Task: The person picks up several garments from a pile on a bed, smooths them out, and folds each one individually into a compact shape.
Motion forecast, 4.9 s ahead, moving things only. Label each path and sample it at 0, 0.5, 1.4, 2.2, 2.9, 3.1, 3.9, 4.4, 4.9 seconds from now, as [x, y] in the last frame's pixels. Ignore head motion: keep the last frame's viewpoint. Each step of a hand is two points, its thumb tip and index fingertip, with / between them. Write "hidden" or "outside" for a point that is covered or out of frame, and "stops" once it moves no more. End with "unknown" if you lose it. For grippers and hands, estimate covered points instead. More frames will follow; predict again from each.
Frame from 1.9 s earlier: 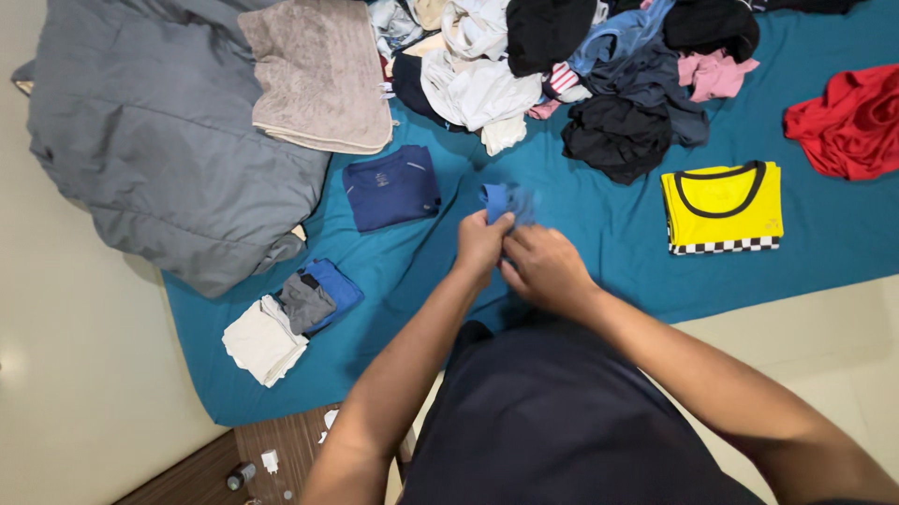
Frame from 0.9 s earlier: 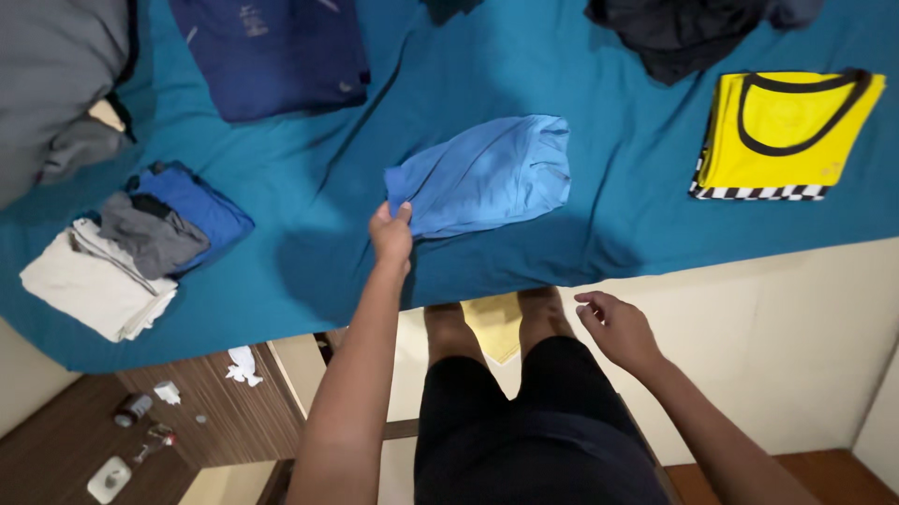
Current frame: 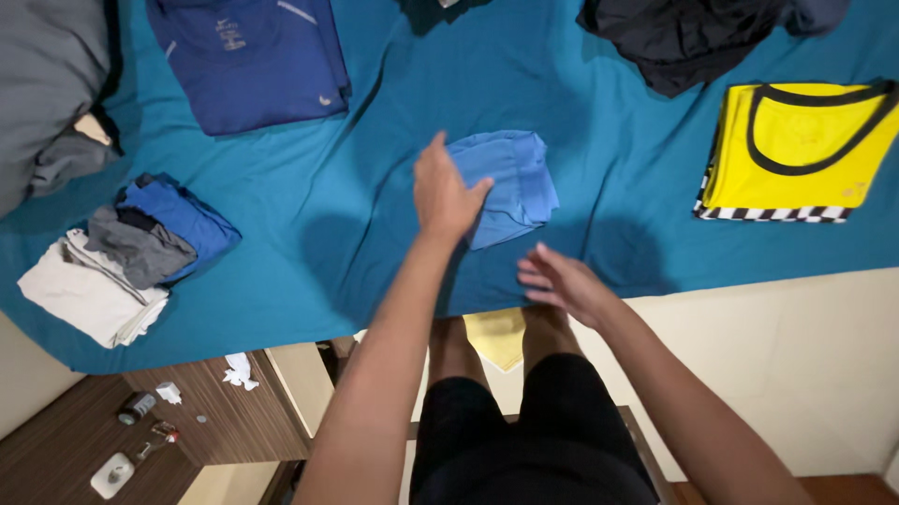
light blue underwear: [499, 185] [395, 265] [87, 295] [87, 295] hidden hidden hidden hidden hidden
stack of folded gray, black and blue garments: [157, 233] [157, 233] [142, 251] [228, 272] [122, 251] [135, 242] [115, 211] stops
left hand: [487, 180]/[443, 138] [442, 247]/[445, 224] [166, 273]/[190, 263] [243, 294]/[210, 301] [145, 261]/[150, 251] [137, 267]/[148, 260] [565, 315]/[558, 316] [868, 324]/[847, 329] outside
right hand: [543, 245]/[529, 254] [471, 241]/[463, 233] [167, 254]/[198, 211] [289, 269]/[295, 231] [153, 245]/[168, 217] [178, 230]/[204, 194] [762, 324]/[775, 313] outside outside

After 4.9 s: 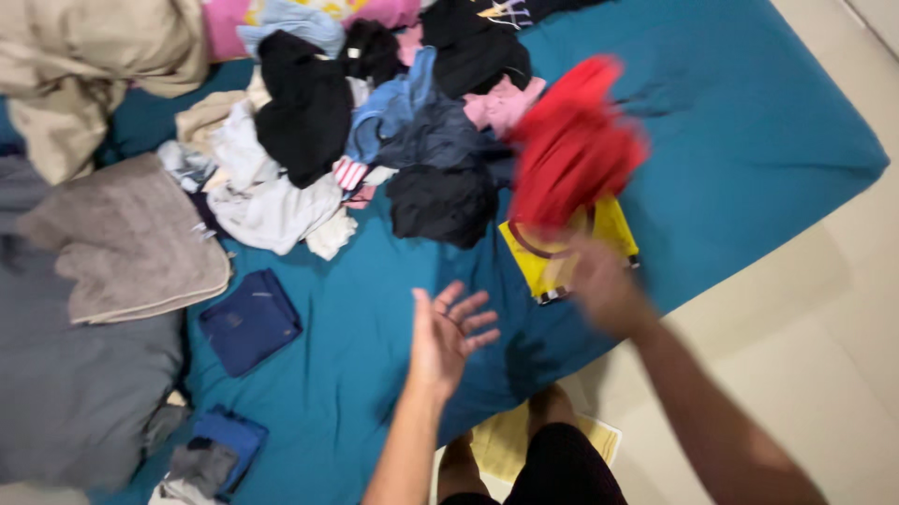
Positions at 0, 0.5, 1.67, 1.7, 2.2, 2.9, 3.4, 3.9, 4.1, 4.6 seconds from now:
red shorts: [573, 147] [356, 406] [359, 337] [350, 339] [332, 354] [338, 346] [317, 321] [293, 435] [308, 433] [309, 392]
left hand: [432, 296]/[468, 292] outside/[299, 497] outside outside outside/[122, 482] [222, 496]/[134, 469] [63, 477]/[56, 465] outside outside/[136, 500] outside
right hand: [556, 276]/[536, 250] [345, 479]/[355, 450] [332, 368]/[356, 361] [330, 367]/[354, 356] [310, 370]/[313, 346] [183, 482]/[167, 458] [305, 345]/[289, 333] outside outside outside

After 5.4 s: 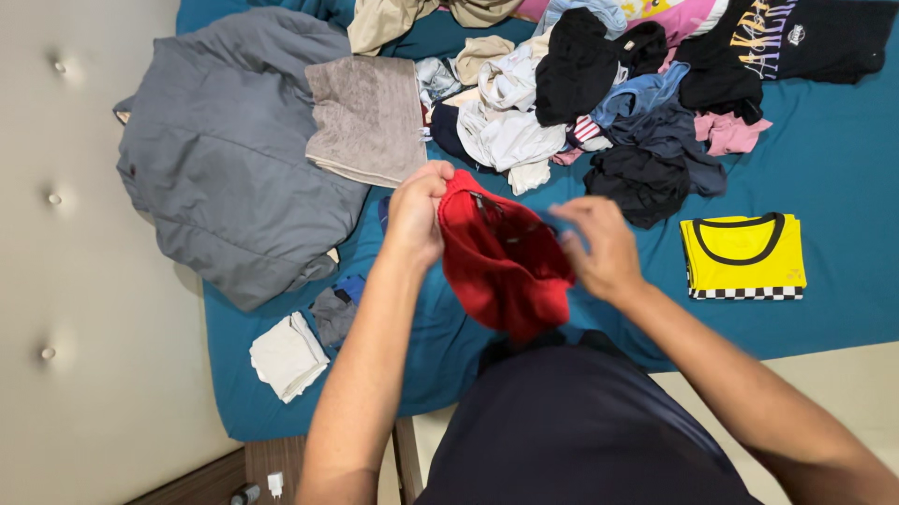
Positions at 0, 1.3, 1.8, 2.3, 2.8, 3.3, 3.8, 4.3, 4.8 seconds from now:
red shorts: [503, 260] [501, 231] [497, 220] [487, 245] [491, 204] [481, 116] [502, 224] [510, 166] [518, 192]
left hand: [449, 191]/[454, 175] [443, 223]/[440, 218] [415, 208]/[429, 195] [416, 232]/[415, 206] [368, 189]/[375, 192] [370, 198]/[377, 199] [394, 186]/[405, 183] [390, 183]/[407, 172] [432, 181]/[428, 181]
right hand: [553, 243]/[547, 224] [580, 178]/[584, 165] [560, 190]/[566, 188] [565, 199]/[565, 189] [599, 151]/[594, 142] [632, 137]/[628, 128] [620, 124]/[602, 127] [640, 104]/[635, 95] [633, 110]/[621, 106]

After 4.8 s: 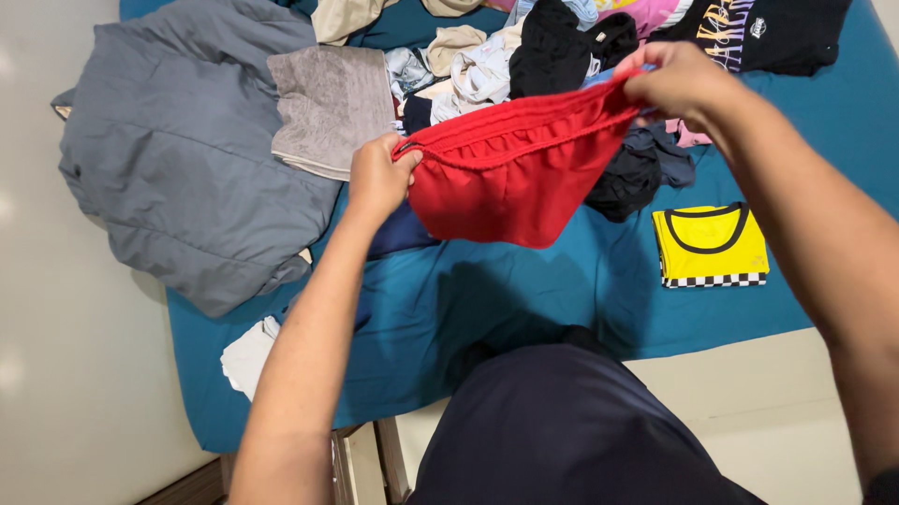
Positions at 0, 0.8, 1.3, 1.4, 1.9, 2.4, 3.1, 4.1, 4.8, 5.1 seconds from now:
red shorts: [508, 168] [519, 308] [516, 334] [528, 291] stops
folded navy T-shirt: [400, 231] [400, 231] [400, 231] [400, 231] [400, 231] [406, 252] [582, 339] [652, 292] [655, 292] [678, 289]
left hand: [418, 156]/[413, 155] [470, 391]/[470, 385] [460, 364]/[450, 360] [445, 336]/[433, 331] [393, 279]/[374, 288] [378, 252]/[377, 252] [553, 327]/[556, 321] [623, 294]/[603, 303] [629, 292]/[622, 303] [654, 275]/[648, 274]
right hand: [630, 83]/[617, 78] [616, 350]/[611, 356] [606, 337]/[606, 345] [598, 306]/[604, 306] [461, 264]/[479, 261] [414, 240]/[426, 242] [609, 333]/[615, 327] [710, 297]/[730, 307] [683, 288]/[672, 292] [702, 278]/[699, 275]

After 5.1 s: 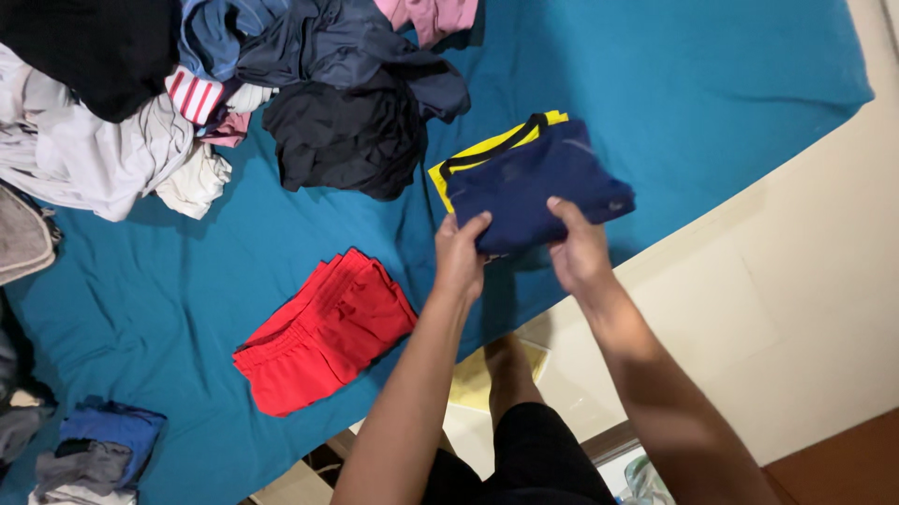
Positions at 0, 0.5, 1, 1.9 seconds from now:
folded navy T-shirt: [538, 189] [586, 50] stops
folded yellow top with checkered garment: [485, 156] [485, 156] [534, 194] [573, 53]
left hand: [487, 214]/[483, 201] [493, 153]/[473, 150] [499, 219]/[496, 208] [530, 94]/[527, 89]
right hand: [554, 200]/[555, 177] [588, 143]/[621, 127] [556, 205]/[549, 195] [595, 77]/[605, 57]

